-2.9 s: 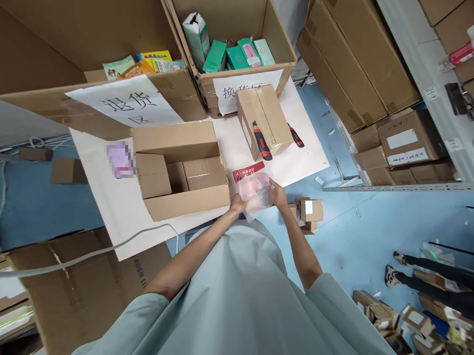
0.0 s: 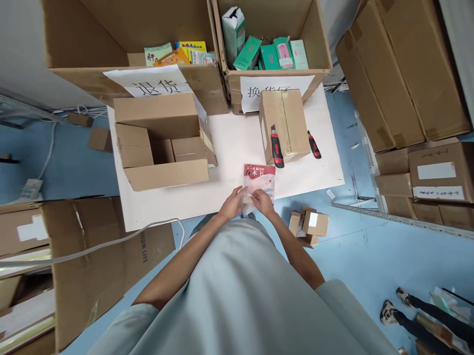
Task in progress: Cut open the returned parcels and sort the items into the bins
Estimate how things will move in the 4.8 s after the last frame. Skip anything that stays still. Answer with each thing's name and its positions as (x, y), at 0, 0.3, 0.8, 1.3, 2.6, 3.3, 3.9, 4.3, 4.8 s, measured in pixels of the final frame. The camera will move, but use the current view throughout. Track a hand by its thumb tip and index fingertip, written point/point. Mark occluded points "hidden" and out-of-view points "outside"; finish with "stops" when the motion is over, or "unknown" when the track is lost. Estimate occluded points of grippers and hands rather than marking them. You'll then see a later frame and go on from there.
red paperback book: (259, 183) (259, 183) (259, 183) (259, 183) (256, 184) (204, 141) (177, 123) (134, 129) (98, 142)
translucent plastic bag: (256, 193) (256, 194) (235, 171) (173, 128) (175, 147) stops
left hand: (243, 205)/(248, 187) (253, 193)/(258, 192) (220, 169)/(217, 168) (153, 152)/(162, 143) unknown
right hand: (252, 197)/(250, 197) (253, 190)/(253, 190) (228, 180)/(233, 170) (154, 144)/(145, 140) (264, 197)/(267, 204) (228, 168)/(233, 161) (161, 142)/(178, 126) (68, 109)/(109, 108) (44, 132)/(105, 120)

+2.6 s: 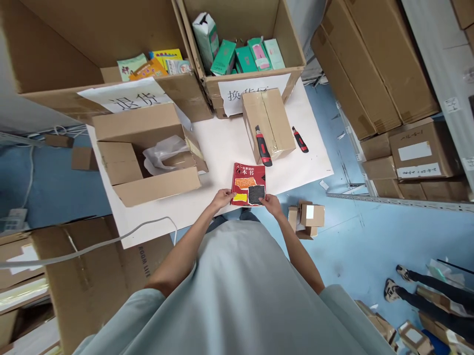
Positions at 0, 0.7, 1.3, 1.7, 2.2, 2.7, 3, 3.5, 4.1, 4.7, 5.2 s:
red paperback book: (249, 184) (198, 149) (182, 133) (161, 139) (146, 148) (153, 142) (139, 151) (139, 157) (139, 134) (142, 135) (157, 141)
right hand: (258, 197)/(261, 203) (215, 174)/(220, 166) (146, 156)/(160, 138) (47, 138)/(88, 131) (26, 163)/(86, 143) (46, 183)/(87, 173) outside/(37, 174) outside/(14, 187) (16, 187)/(60, 144) outside/(61, 175) (46, 155)/(99, 164)

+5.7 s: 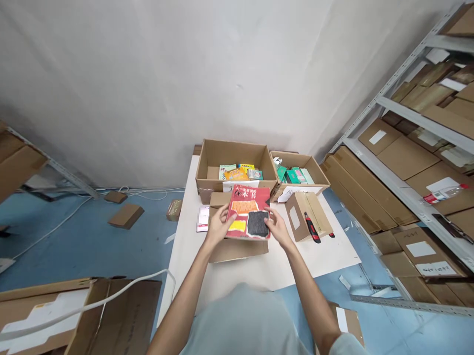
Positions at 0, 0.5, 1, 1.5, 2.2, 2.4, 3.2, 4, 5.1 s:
red paperback book: (248, 212) (244, 169) stops
translucent plastic bag: (231, 233) (231, 233) (245, 219) (339, 219) outside outside hidden hidden hidden
open cardboard box: (237, 237) (237, 237) (250, 224) (366, 225) outside (342, 341) stops
red and black utility knife: (312, 228) (312, 228) (312, 228) (312, 228) (312, 228) (312, 228) (312, 225) (292, 234) (296, 244)
left hand: (239, 214)/(231, 203) (215, 195)/(212, 193) (227, 226)/(223, 223) (304, 221)/(299, 207) (409, 323)/(404, 309) (390, 328)/(389, 320) (306, 261)/(303, 258) (278, 237)/(274, 235) (301, 202)/(297, 195)
right hand: (262, 217)/(262, 209) (264, 200)/(266, 196) (269, 222)/(266, 222) (377, 261)/(370, 247) outside outside (319, 238)/(317, 234) (295, 243)/(294, 240) (322, 236)/(316, 247)

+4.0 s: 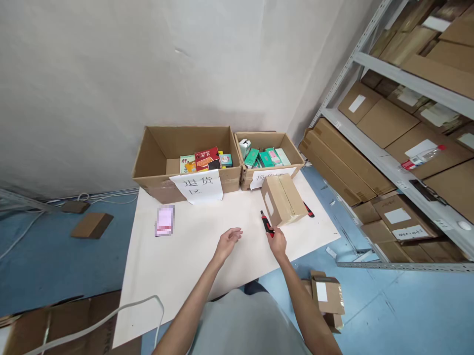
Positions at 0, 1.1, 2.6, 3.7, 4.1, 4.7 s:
taped cardboard parcel with white label: (284, 199) (287, 204) (224, 243) (223, 245) (220, 237) (222, 246)
left hand: (242, 234)/(241, 231) (271, 189)/(268, 182) (198, 282)/(192, 271) (192, 278)/(194, 272) (185, 253)/(183, 247) (192, 262)/(177, 258)
right hand: (269, 233)/(268, 230) (297, 222)/(292, 234) (252, 254)/(252, 249) (254, 256)/(253, 257) (252, 230)/(251, 227) (251, 235)/(254, 232)

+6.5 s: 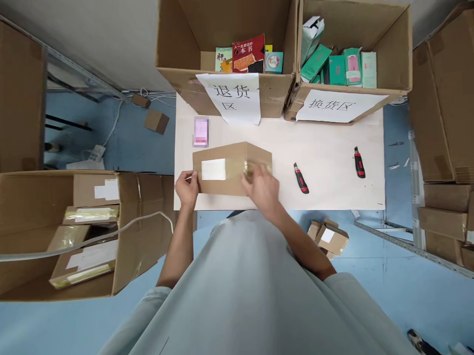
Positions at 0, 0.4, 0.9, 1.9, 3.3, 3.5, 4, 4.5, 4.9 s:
taped cardboard parcel with white label: (232, 169) (248, 177) (250, 177) (252, 172) (242, 172) (243, 172) (248, 173) (252, 172) (253, 171)
red and black utility knife: (301, 178) (301, 178) (301, 178) (302, 166) (234, 175) (236, 175) (269, 173) (294, 172) (270, 172)
left hand: (195, 172)/(195, 174) (222, 181)/(215, 181) (221, 179)/(218, 179) (224, 176)/(223, 170) (226, 179)/(227, 172) (226, 179)/(227, 171) (224, 179)/(226, 172) (227, 175)/(225, 171) (227, 171)/(225, 171)
right hand: (239, 172)/(247, 175) (282, 174)/(286, 180) (284, 177)/(287, 182) (300, 169)/(301, 170) (235, 178)/(244, 175) (238, 177)/(245, 175) (276, 175)/(276, 174) (296, 174)/(298, 170) (278, 174)/(272, 168)

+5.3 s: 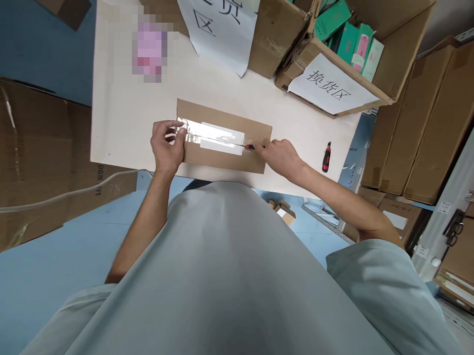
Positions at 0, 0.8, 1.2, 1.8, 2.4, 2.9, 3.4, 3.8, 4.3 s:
taped cardboard parcel with white label: (224, 137) (222, 141) (207, 138) (230, 137) (223, 135) (219, 136) (222, 136) (216, 135) (223, 139)
red and black utility knife: (252, 147) (275, 157) (260, 159) (271, 140) (211, 158) (190, 149) (222, 155) (249, 160) (264, 164)
left hand: (185, 127)/(182, 128) (186, 129)/(182, 129) (153, 122)/(151, 121) (202, 146)/(202, 135) (197, 116)/(201, 101) (195, 118)/(199, 104) (195, 118)/(200, 104) (188, 114)/(193, 100) (223, 126)/(229, 116)
right hand: (271, 153)/(256, 144) (276, 159)/(270, 156) (260, 158)/(255, 158) (270, 148)/(270, 138) (207, 166)/(217, 144) (192, 170)/(200, 141) unknown

